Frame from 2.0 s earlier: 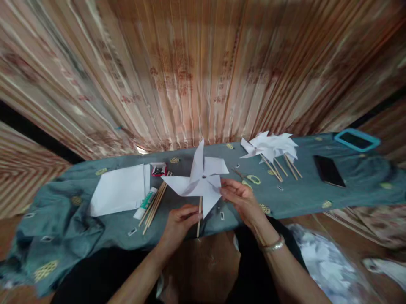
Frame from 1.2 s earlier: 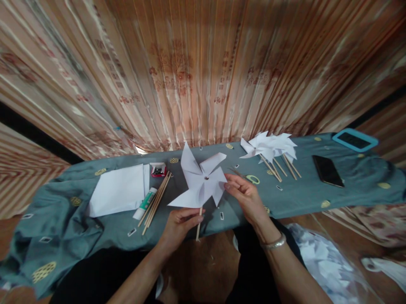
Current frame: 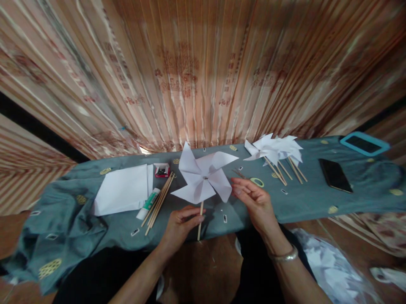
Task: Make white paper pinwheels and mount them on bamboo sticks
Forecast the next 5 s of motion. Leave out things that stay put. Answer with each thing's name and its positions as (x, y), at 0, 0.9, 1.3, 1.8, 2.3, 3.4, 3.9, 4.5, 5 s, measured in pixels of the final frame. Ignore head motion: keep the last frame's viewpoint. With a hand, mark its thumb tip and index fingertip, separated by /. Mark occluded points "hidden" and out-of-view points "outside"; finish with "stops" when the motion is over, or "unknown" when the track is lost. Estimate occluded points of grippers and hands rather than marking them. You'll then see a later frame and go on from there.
white paper pinwheel on a bamboo stick: (205, 180) (201, 179) (205, 180) (207, 181) (206, 185) (221, 149) (259, 151) (256, 155) (256, 155)
left hand: (204, 217)/(206, 212) (201, 215)/(203, 212) (205, 218)/(206, 212) (205, 220)/(207, 214) (206, 218)/(207, 218) (201, 212)/(197, 195) (202, 216)/(199, 199) (184, 221)/(186, 207) (133, 205)/(136, 197)
right hand: (234, 189)/(232, 181) (205, 228)/(198, 224) (234, 187)/(234, 176) (222, 193)/(220, 182) (211, 207)/(207, 195) (221, 192)/(222, 196) (268, 177)/(271, 178) (227, 187)/(226, 188) (182, 193)/(185, 183)

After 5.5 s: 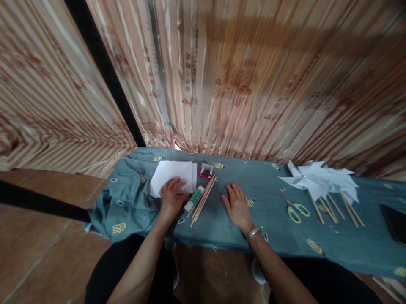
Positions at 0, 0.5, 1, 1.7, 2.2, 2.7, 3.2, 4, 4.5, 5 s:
square white paper sheet: (174, 176) (175, 178) (175, 179) (244, 200) (250, 211) (246, 203) (240, 202) (241, 202) stops
left hand: (185, 192)/(186, 183) (177, 185)/(179, 185) (174, 185)/(175, 184) (249, 227)/(253, 227) (239, 232)/(242, 222) (230, 216)/(235, 199) (243, 240)/(246, 219) (246, 242)/(244, 215) (246, 242)/(243, 216) (242, 240)/(240, 216)
right hand: (224, 195)/(226, 187) (223, 195)/(226, 186) (223, 195)/(226, 186) (265, 225)/(272, 204) (268, 233)/(258, 225) (258, 205)/(254, 198) (256, 203)/(251, 194) (255, 200)/(252, 193) (250, 207)/(251, 195) (259, 210)/(266, 197)

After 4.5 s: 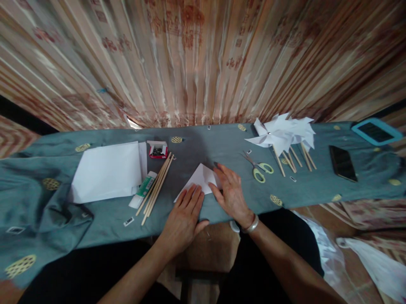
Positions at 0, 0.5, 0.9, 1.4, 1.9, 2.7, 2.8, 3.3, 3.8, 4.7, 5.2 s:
square white paper sheet: (200, 181) (204, 181) (203, 184) (205, 183) (211, 186) (220, 196) (215, 198) (209, 206) (204, 204) (201, 200) (202, 200)
left hand: (210, 222)/(206, 195) (206, 220)/(202, 196) (181, 234)/(182, 209) (187, 213)/(183, 192) (190, 203)/(189, 181) (207, 218)/(212, 217) (201, 216)/(206, 215) (190, 222)/(197, 221) (188, 228)/(192, 222) (195, 218)/(188, 193) (189, 214)/(192, 222)
right hand: (212, 184)/(213, 170) (222, 184)/(230, 167) (238, 181)/(234, 172) (227, 187)/(226, 179) (236, 191)/(236, 192) (251, 209)/(238, 206) (246, 217)/(232, 212) (232, 209)/(218, 203) (229, 204)/(224, 206) (216, 189)/(212, 192) (223, 198)/(221, 201)

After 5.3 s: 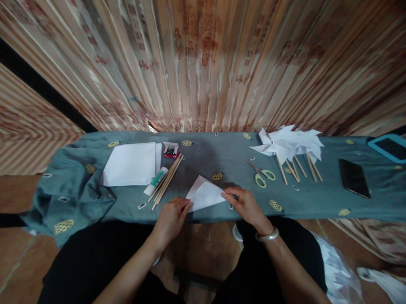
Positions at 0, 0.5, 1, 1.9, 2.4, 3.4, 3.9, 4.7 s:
left hand: (190, 203)/(193, 210) (189, 199)/(189, 188) (188, 198)/(188, 189) (218, 223)/(213, 195) (218, 222)/(212, 195) (215, 220)/(211, 195) (211, 219)/(211, 195) (178, 235)/(182, 211)
right hand: (222, 194)/(220, 198) (220, 192)/(219, 193) (221, 191)/(220, 190) (221, 191)/(221, 192) (221, 192)/(221, 191) (224, 197)/(234, 179) (229, 206)/(217, 193) (223, 215)/(210, 203)

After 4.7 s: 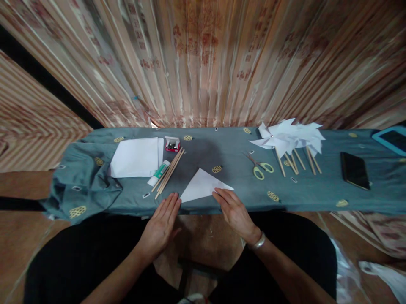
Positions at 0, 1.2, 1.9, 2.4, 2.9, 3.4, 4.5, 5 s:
square white paper sheet: (203, 185) (210, 196) (207, 161) (187, 144) (183, 137) (209, 154) (201, 144) (203, 146)
green-handled scissors: (258, 166) (258, 166) (256, 167) (250, 168) (226, 174) (228, 164) (223, 188) (223, 188)
left hand: (180, 222)/(183, 200) (186, 217)/(187, 202) (194, 163)/(192, 160) (170, 147)/(171, 148) (174, 142)/(173, 145) (196, 156)/(193, 157) (189, 149)/(184, 149) (193, 151)/(188, 150)
right hand: (222, 205)/(210, 194) (234, 195)/(233, 194) (257, 168)/(257, 161) (251, 171)/(250, 168) (234, 174)/(221, 175) (215, 165)/(219, 160) (218, 193)/(212, 190) (218, 194)/(212, 190)

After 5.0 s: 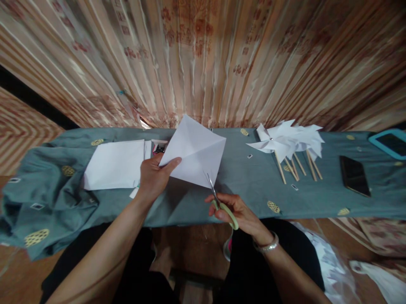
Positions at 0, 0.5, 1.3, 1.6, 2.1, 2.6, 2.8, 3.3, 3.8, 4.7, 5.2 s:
square white paper sheet: (195, 153) (195, 153) (194, 153) (194, 153) (194, 153) (200, 158) (200, 158) (203, 163) (204, 163) (196, 155) (210, 192)
green-handled scissors: (219, 203) (219, 202) (218, 203) (217, 202) (217, 200) (218, 199) (217, 199) (218, 199) (219, 198) (220, 198) (249, 181)
right hand: (214, 214)/(206, 206) (214, 213)/(205, 203) (211, 216)/(206, 206) (211, 215)/(207, 205) (211, 214)/(208, 204) (211, 214)/(208, 204) (212, 213)/(208, 204) (212, 211)/(210, 208) (213, 210)/(210, 206) (216, 213)/(213, 206) (233, 191)/(237, 174)

